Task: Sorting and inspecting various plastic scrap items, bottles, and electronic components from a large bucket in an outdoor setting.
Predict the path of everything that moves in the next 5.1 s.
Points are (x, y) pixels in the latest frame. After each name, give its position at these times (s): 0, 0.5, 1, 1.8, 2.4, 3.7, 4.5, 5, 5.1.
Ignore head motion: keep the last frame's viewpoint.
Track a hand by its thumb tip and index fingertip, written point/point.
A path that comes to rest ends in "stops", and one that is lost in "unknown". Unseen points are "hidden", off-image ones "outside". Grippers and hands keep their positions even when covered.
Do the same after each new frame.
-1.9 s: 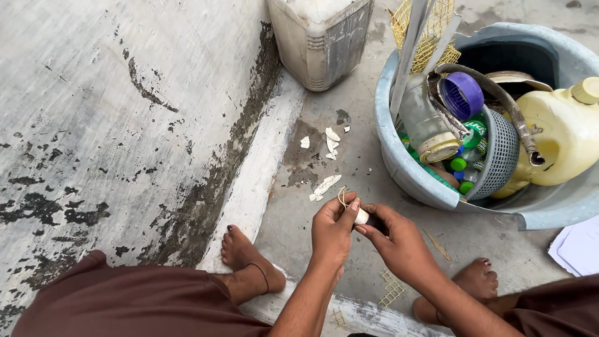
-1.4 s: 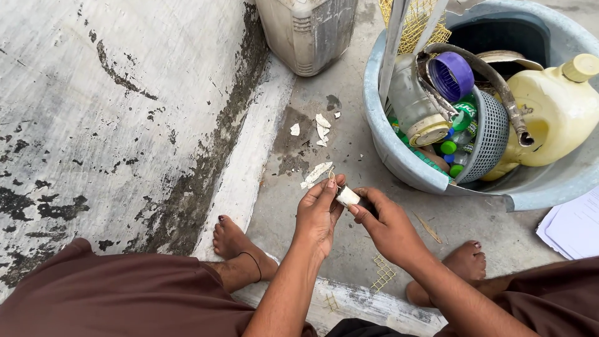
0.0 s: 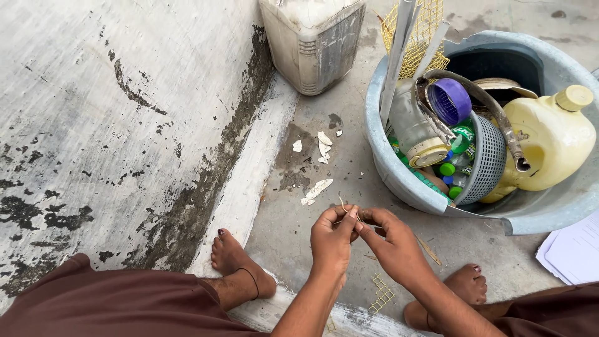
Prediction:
white cylindrical capacitor with wires: (358, 223) (361, 222) (368, 228) (378, 223) (365, 225) (380, 207) (380, 213) (382, 199) (387, 197)
black plastic sleeve cap: hidden hidden hidden (367, 232) hidden (362, 207) (360, 210) (325, 200) (321, 195)
left hand: (353, 209)/(354, 208) (344, 206)/(353, 207) (360, 216)/(362, 206) (388, 232)/(373, 214) (379, 234)/(357, 227) (369, 211)/(361, 200) (368, 200)/(359, 217) (312, 183)/(325, 212) (308, 181)/(322, 210)
right hand: (357, 226)/(355, 215) (372, 215)/(367, 212) (368, 216)/(364, 212) (401, 195)/(399, 198) (389, 203)/(386, 201) (392, 198)/(382, 202) (385, 195)/(383, 216) (389, 199)/(388, 194) (394, 196)/(392, 192)

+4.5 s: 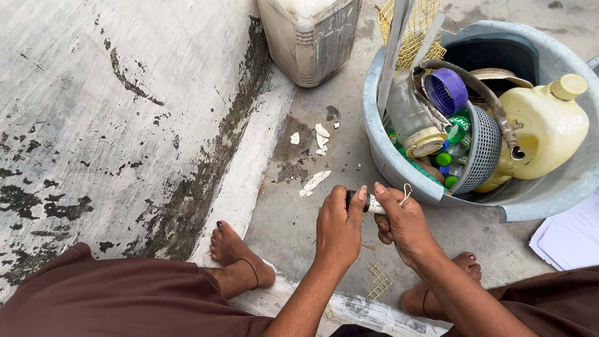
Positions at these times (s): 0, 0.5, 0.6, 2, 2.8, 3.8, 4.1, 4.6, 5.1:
white cylindrical capacitor with wires: (375, 204) (378, 190) (383, 188) (365, 192) (363, 188) (360, 189) (362, 189) (360, 188) (354, 186)
black plastic sleeve cap: (356, 200) (321, 191) (317, 186) (342, 226) hidden (345, 228) (346, 227) (344, 224) (341, 222)
left hand: (363, 191)/(354, 208) (308, 175)/(321, 204) (304, 172)/(317, 202) (357, 191)/(353, 186) (354, 190)/(353, 184) (346, 185)/(361, 214) (348, 185)/(360, 214) (348, 185)/(359, 208) (340, 181)/(354, 203)
right hand: (380, 186)/(379, 207) (384, 190)/(384, 185) (389, 186)/(387, 183) (389, 185)/(374, 193) (386, 184)/(374, 180) (373, 197)/(369, 182) (382, 187)/(372, 192) (377, 190)/(371, 197) (377, 191)/(372, 196)

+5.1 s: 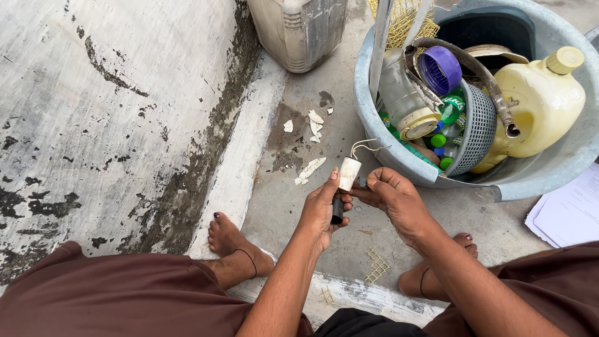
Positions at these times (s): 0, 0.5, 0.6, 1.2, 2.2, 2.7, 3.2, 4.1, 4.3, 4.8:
white cylindrical capacitor with wires: (348, 174) (348, 174) (347, 173) (364, 183) (367, 194) (368, 190) (374, 181) stops
black plastic sleeve cap: (336, 211) (339, 213) (339, 213) (342, 218) (349, 193) (349, 199) (347, 184) (357, 191) stops
small piece of black tape: (362, 182) (366, 172) (364, 170) (357, 170) (346, 217) (346, 217) (346, 217) hidden hidden hidden
left hand: (334, 170)/(348, 191) (333, 169)/(352, 194) (332, 169)/(352, 194) (352, 181)/(355, 199) (342, 187)/(351, 178) (351, 178)/(350, 182) (340, 179)/(346, 175) (354, 181)/(357, 184) (354, 183)/(358, 186) (353, 183)/(356, 189)
right hand: (371, 178)/(367, 184) (377, 173)/(371, 178) (374, 175)/(373, 178) (362, 185)/(362, 168) (361, 188)/(356, 174) (355, 199)/(356, 173) (374, 183)/(371, 159) (367, 180)/(376, 172) (368, 180)/(376, 175) (366, 181)/(371, 179)

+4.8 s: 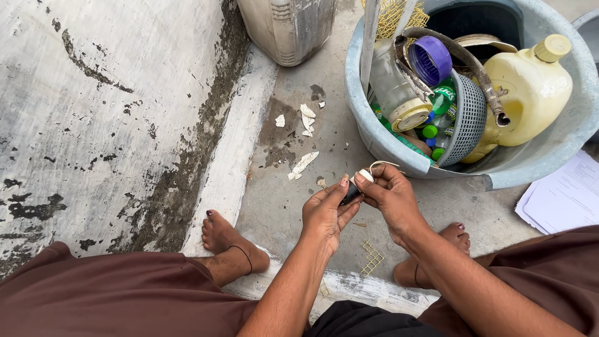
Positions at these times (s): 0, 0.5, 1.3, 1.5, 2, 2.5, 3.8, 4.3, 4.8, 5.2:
white cylindrical capacitor with wires: (363, 179) (366, 173) (371, 163) (377, 164) (378, 166) (360, 182) (430, 145) (427, 136) (429, 136) (431, 140)
black plastic sleeve cap: (350, 193) (357, 190) (352, 185) (351, 178) (355, 182) (340, 177) (413, 143) hidden hidden hidden
left hand: (347, 181)/(350, 186) (349, 180)/(352, 181) (335, 171)/(358, 184) (337, 168)/(352, 179) (345, 172)/(345, 178) (329, 172)/(338, 161) (421, 145)/(414, 129) (413, 148)/(417, 132) (415, 146)/(419, 128) (416, 143)/(420, 128)
right hand: (360, 178)/(365, 176) (365, 171)/(364, 165) (378, 156)/(374, 145) (386, 154)/(378, 146) (383, 155)/(376, 144) (355, 177)/(353, 161) (425, 144)/(434, 136) (423, 157)/(426, 138) (421, 153)/(422, 132) (422, 153)/(424, 132)

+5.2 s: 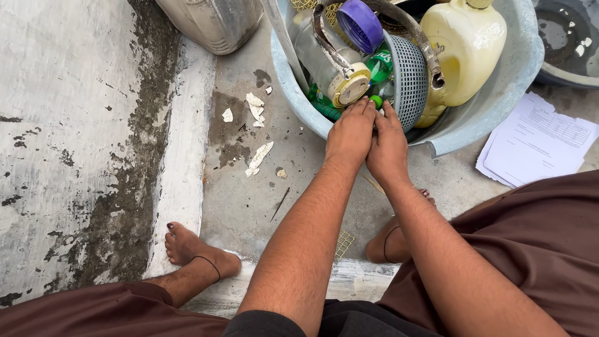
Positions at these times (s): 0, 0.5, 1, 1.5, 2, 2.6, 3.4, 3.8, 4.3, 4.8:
white cylindrical capacitor with wires: (383, 113) (387, 120) (390, 125) stops
bunch of white plastic shards: (256, 134) (256, 134) (256, 134) (256, 134) (256, 134) (256, 134) (253, 106) (254, 108) (253, 117) (248, 121)
left hand: (367, 119)/(369, 102) (367, 117)/(368, 104) (347, 123)/(353, 94) (290, 183)/(283, 152) (279, 209)/(265, 187) (263, 192)/(260, 181) (278, 163)/(266, 153) (265, 150)/(263, 148) (241, 123)/(239, 117) (239, 116)/(238, 111)
right hand: (373, 129)/(372, 106) (375, 129)/(373, 106) (353, 128)/(352, 95) (296, 184)/(287, 154) (306, 201)/(299, 180) (284, 184)/(281, 170) (266, 111)/(282, 100) (271, 118)/(281, 104) (275, 134)/(279, 123) (269, 135)/(271, 126)

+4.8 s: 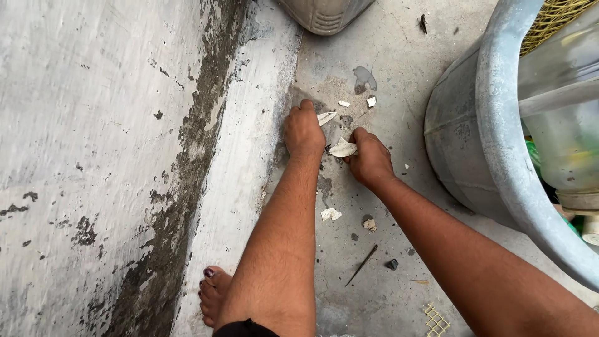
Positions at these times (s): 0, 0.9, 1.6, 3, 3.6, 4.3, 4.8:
bunch of white plastic shards: (341, 144) (360, 201) (357, 165) outside outside outside outside
left hand: (308, 117)/(305, 107) (339, 231)/(330, 209) (342, 233)/(336, 217) outside outside/(440, 309) outside/(490, 312) outside/(484, 302)
right hand: (347, 156)/(352, 142) (365, 199)/(370, 182) (352, 166)/(364, 145) outside outside/(451, 312) outside/(494, 335) outside/(531, 312)

